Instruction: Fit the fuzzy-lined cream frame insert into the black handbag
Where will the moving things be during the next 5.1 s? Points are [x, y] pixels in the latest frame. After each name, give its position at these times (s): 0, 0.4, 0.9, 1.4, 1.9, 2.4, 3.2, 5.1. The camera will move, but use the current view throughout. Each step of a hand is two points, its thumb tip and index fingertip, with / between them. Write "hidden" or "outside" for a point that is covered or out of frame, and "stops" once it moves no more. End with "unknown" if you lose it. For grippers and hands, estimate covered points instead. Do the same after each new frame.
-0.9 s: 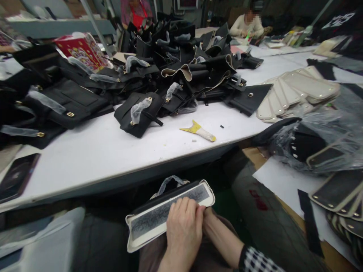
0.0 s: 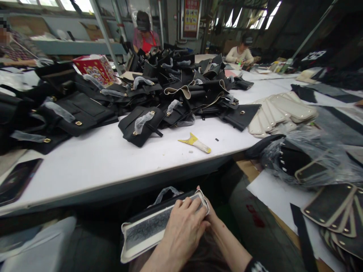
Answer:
left hand: [207, 224]/[208, 213] [209, 226]/[208, 212] [208, 228]/[208, 211] [204, 225]/[204, 210] [194, 223]/[196, 211] [193, 223]/[196, 209] [192, 222]/[193, 216] [187, 217]/[186, 224]

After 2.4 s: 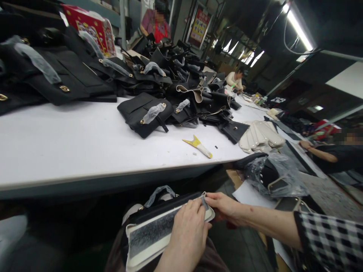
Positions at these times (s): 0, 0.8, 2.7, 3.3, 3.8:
black handbag: [159, 208] [159, 210] [175, 208] stops
fuzzy-lined cream frame insert: [164, 227] [167, 226] [172, 226] [168, 231] [179, 219]
left hand: [208, 225]/[210, 211] [207, 224]/[208, 218] [201, 218]/[200, 225] [201, 223]/[201, 226] [186, 233]/[186, 239]
right hand: [203, 197]/[199, 201] [208, 202]/[200, 194] unknown

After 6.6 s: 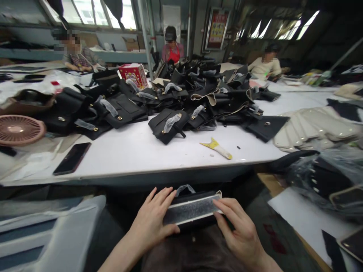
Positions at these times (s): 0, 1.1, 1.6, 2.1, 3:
black handbag: [192, 224] [197, 223] [202, 219] [200, 218] [199, 222]
fuzzy-lined cream frame insert: [190, 210] [196, 209] [197, 208] [196, 207] [195, 210]
yellow forked scraper tool: [217, 148] hidden hidden hidden [235, 229]
left hand: [175, 228]/[177, 192] [241, 183]/[240, 212] [243, 188]/[234, 216] [235, 210]/[233, 215] [227, 214]/[239, 210]

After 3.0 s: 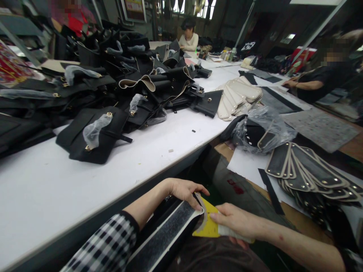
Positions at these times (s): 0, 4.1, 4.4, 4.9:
yellow forked scraper tool: [213, 222] [182, 187] [182, 188] [209, 206]
left hand: [202, 215]/[210, 197] [188, 194]/[188, 205] [188, 195]/[188, 206] [192, 200]/[181, 179]
right hand: [211, 215]/[213, 226] [192, 196]/[185, 196] [185, 191]/[181, 198] [209, 200]/[210, 200]

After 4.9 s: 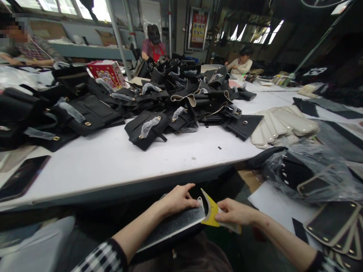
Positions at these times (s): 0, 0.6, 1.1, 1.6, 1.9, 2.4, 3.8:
yellow forked scraper tool: [214, 213] [208, 200] [209, 202] [210, 208] [209, 216] [207, 221] [212, 199]
left hand: [200, 205]/[196, 185] [201, 203]/[200, 192] [200, 201]/[194, 205] [202, 201]/[198, 206] [201, 202]/[200, 209] [198, 201]/[202, 202] [200, 201]/[205, 202]
right hand: [216, 214]/[217, 217] [197, 188]/[207, 189] [196, 188]/[206, 191] [200, 191]/[208, 197] [200, 196]/[209, 204] [200, 200]/[209, 214] [203, 201]/[202, 196]

